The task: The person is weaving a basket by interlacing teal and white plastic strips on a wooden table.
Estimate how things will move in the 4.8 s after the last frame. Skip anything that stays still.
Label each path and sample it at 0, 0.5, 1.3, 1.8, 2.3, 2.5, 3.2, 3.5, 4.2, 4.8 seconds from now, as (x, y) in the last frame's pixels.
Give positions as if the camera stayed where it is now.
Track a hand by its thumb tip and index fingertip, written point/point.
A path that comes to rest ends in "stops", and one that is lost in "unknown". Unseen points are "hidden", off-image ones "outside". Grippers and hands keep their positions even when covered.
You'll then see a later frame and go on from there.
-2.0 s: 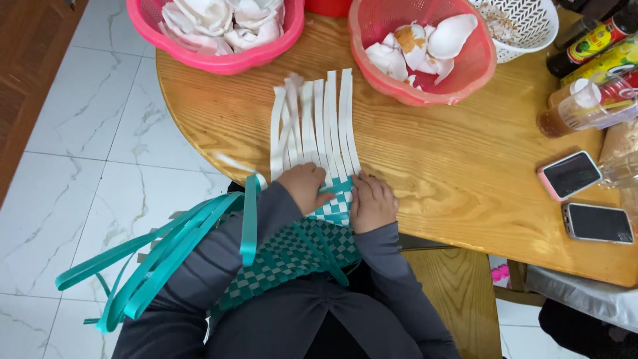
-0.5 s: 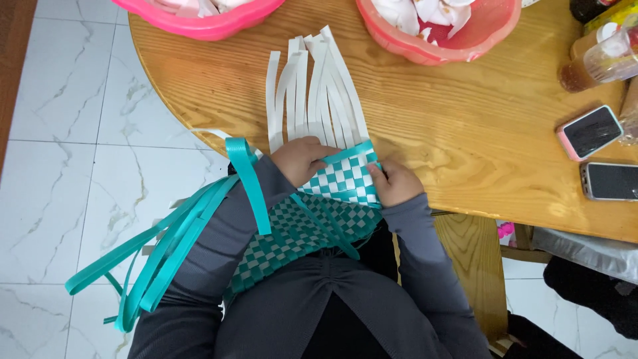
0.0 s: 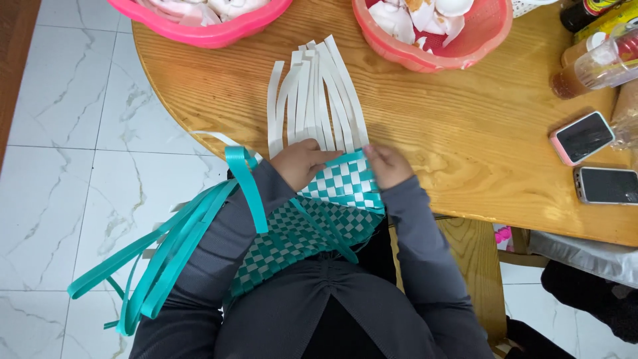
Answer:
teal and white woven basket: (311, 209) (308, 210) (301, 216) (301, 212) (302, 219) (306, 215) (309, 215) (310, 216) (306, 223) (304, 216)
left hand: (325, 163)/(342, 151) (323, 163)/(338, 156) (324, 165)/(327, 163) (319, 152)/(330, 147) (330, 170)/(323, 163) (328, 168)/(324, 163) (335, 162)/(334, 156) (348, 184)/(339, 159) (350, 187)/(342, 169) (339, 171)/(351, 154)
right hand: (362, 148)/(361, 153) (363, 155)/(367, 163) (340, 176)/(340, 153) (319, 203)/(334, 160) (319, 203)/(339, 159) (322, 199)/(349, 154) (335, 183)/(360, 157) (337, 183)/(363, 157) (346, 182)/(359, 160) (337, 185)/(368, 154)

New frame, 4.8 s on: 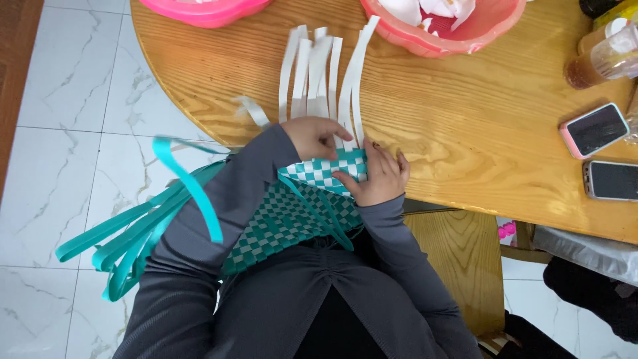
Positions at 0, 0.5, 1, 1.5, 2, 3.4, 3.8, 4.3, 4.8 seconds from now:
left hand: (336, 158)/(350, 140) (325, 160)/(339, 149) (329, 156)/(338, 151) (334, 161)/(335, 153) (335, 161)/(337, 154) (320, 156)/(327, 140) (352, 142)/(353, 128) (348, 136)/(355, 119) (321, 160)/(321, 143)
right hand: (334, 172)/(366, 141) (355, 159)/(372, 145) (360, 143)/(364, 152) (363, 146)/(364, 157) (357, 161)/(370, 138) (352, 135)/(353, 121) stops

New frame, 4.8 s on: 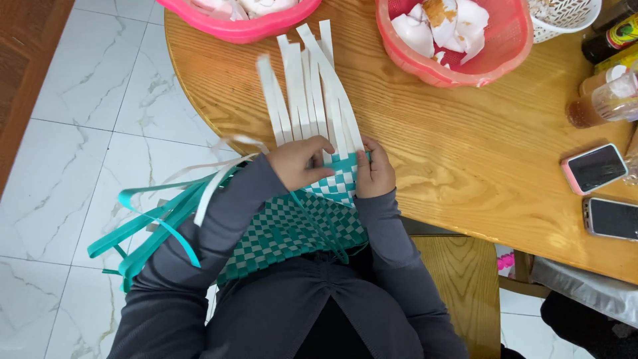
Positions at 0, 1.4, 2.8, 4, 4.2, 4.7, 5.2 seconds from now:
left hand: (329, 171)/(331, 155) (338, 168)/(350, 150) (345, 162)/(360, 150) (338, 152)/(346, 154) (337, 153)/(346, 156) (334, 164)/(341, 156) (355, 156)/(360, 149)
right hand: (363, 148)/(362, 135) (356, 144)/(355, 146) (330, 182)/(360, 156) (328, 187)/(367, 155) (328, 187)/(357, 156) (328, 187)/(355, 158) (329, 187)/(369, 157)

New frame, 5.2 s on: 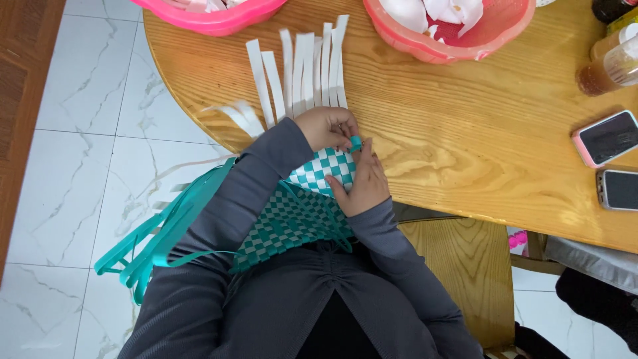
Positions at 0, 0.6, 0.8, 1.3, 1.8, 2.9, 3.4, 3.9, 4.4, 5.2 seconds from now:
left hand: (352, 144)/(356, 136) (349, 142)/(352, 136) (351, 145)/(353, 139) (346, 151)/(346, 145) (346, 151)/(343, 146) (352, 139)/(353, 133) (326, 132)/(335, 128) (338, 134)/(340, 128) (345, 136)/(325, 131) (331, 135)/(330, 134)
right hand: (327, 177)/(366, 143) (326, 178)/(359, 142) (327, 178)/(364, 142) (326, 176)/(357, 140) (326, 176)/(354, 140) (327, 175)/(355, 141) (327, 175)/(352, 144) (324, 175)/(348, 152) (325, 174)/(339, 160) (325, 176)/(341, 148)

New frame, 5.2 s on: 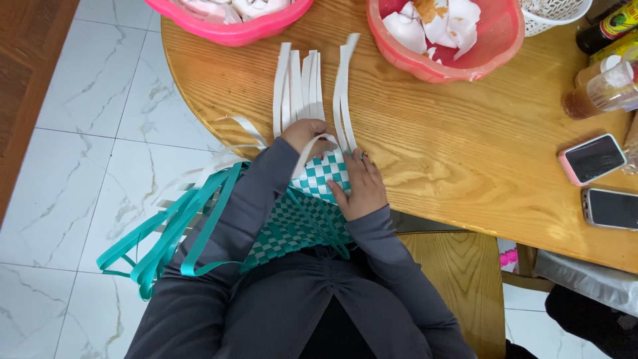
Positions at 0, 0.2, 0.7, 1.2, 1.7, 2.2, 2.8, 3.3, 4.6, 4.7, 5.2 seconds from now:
left hand: (334, 143)/(334, 142) (335, 152)/(335, 151) (336, 181)/(336, 176) (340, 145)/(333, 137) (319, 142)/(324, 139) (319, 140)/(331, 139) (317, 132)/(332, 134) (322, 134)/(336, 140) (322, 147)/(332, 143) (323, 150)/(334, 142) (336, 143)/(336, 142)

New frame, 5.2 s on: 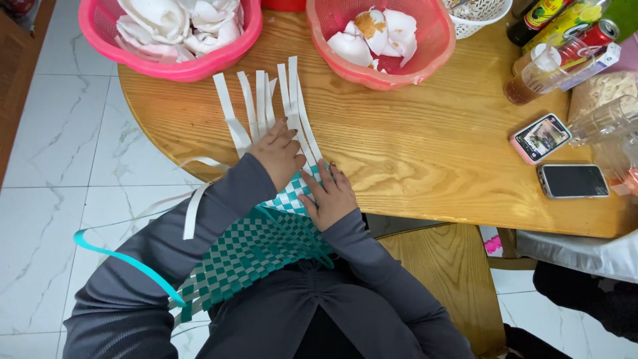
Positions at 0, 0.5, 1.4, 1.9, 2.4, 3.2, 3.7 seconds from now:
left hand: (298, 158)/(298, 157) (278, 155)/(277, 154) (293, 150)/(278, 144) (287, 137)/(273, 135) (292, 152)/(279, 142) (284, 181)/(286, 179) (297, 163)/(299, 161)

